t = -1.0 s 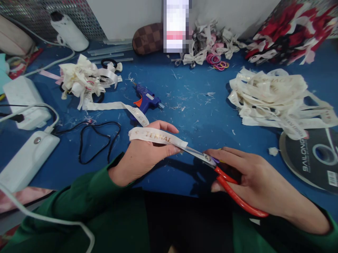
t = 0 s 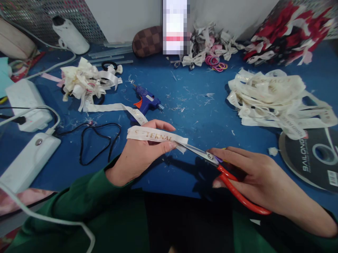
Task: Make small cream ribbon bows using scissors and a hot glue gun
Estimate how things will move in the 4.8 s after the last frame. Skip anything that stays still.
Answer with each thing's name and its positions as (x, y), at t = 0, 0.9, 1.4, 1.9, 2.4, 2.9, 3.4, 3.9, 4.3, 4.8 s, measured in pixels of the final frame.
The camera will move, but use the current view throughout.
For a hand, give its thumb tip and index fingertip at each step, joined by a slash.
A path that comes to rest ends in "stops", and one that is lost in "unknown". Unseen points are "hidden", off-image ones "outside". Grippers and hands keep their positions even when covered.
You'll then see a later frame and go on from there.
right hand: (216, 179)/(207, 155) (213, 183)/(204, 160) (214, 180)/(206, 155) (211, 182)/(205, 157) (213, 182)/(205, 156) (214, 179)/(208, 154) (211, 180)/(205, 155) (213, 180)/(205, 155) (209, 180)/(203, 156) (212, 181)/(205, 156)

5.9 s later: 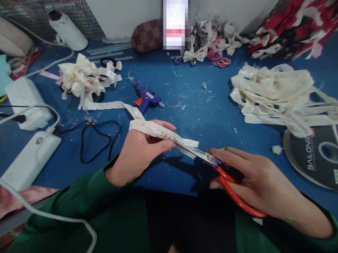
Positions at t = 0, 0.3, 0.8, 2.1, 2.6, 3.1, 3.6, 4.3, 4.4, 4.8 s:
left hand: (179, 142)/(176, 131) (179, 142)/(176, 132) (182, 149)/(179, 134) (176, 140)/(173, 130) (179, 145)/(174, 132) (178, 142)/(174, 131) (181, 147)/(176, 134) stops
right hand: (213, 180)/(208, 154) (213, 180)/(207, 154) (212, 179)/(204, 157) (213, 177)/(207, 154) (211, 181)/(203, 154) (212, 181)/(205, 156) (209, 181)/(203, 158) (210, 178)/(201, 157) (211, 179)/(201, 158) (211, 182)/(204, 161)

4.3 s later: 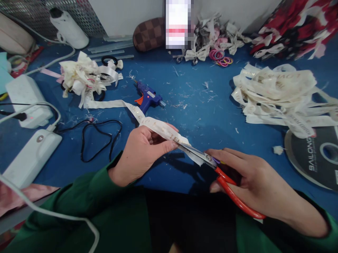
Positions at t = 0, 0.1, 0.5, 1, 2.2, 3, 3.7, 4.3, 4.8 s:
left hand: (182, 147)/(178, 133) (182, 148)/(178, 134) (182, 147)/(178, 134) (175, 134)/(174, 130) (180, 140)/(175, 132) (180, 142)/(175, 133) (181, 144)/(176, 134) (181, 143)/(177, 134) (177, 134)/(174, 132)
right hand: (211, 178)/(202, 156) (212, 178)/(202, 158) (212, 181)/(205, 161) (213, 179)/(209, 153) (208, 180)/(205, 154) (210, 181)/(204, 158) (208, 180)/(203, 158) (207, 181)/(203, 157) (207, 180)/(205, 154)

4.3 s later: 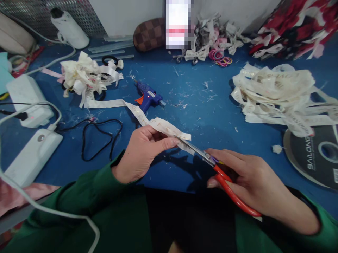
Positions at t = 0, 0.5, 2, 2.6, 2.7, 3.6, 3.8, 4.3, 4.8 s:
left hand: (182, 141)/(177, 133) (177, 133)/(174, 131) (181, 138)/(179, 133) (177, 132)/(176, 131) (173, 128)/(175, 131) (179, 135)/(176, 131) (181, 136)/(177, 131) (180, 136)/(176, 128) (182, 139)/(179, 131)

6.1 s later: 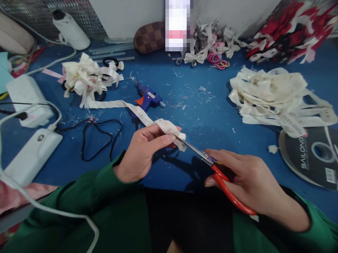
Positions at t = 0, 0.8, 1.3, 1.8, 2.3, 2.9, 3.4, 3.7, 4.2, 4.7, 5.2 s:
left hand: (178, 135)/(180, 129) (179, 134)/(175, 128) (178, 136)/(175, 129) (178, 137)/(175, 129) (178, 135)/(176, 129) (179, 138)/(176, 130) (179, 139)/(176, 129) (181, 141)/(177, 129) (181, 139)/(177, 123) (176, 133)/(173, 125) (178, 136)/(175, 130)

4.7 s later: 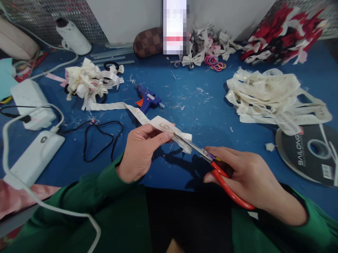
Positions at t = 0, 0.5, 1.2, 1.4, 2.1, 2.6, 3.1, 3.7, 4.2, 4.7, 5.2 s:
left hand: (175, 132)/(172, 125) (176, 135)/(173, 130) (178, 136)/(174, 129) (179, 137)/(177, 130) (175, 133)/(177, 127) (175, 133)/(173, 126) (177, 136)/(173, 130) (178, 135)/(173, 126) (179, 138)/(176, 129) (179, 137)/(175, 128) (183, 143)/(179, 132)

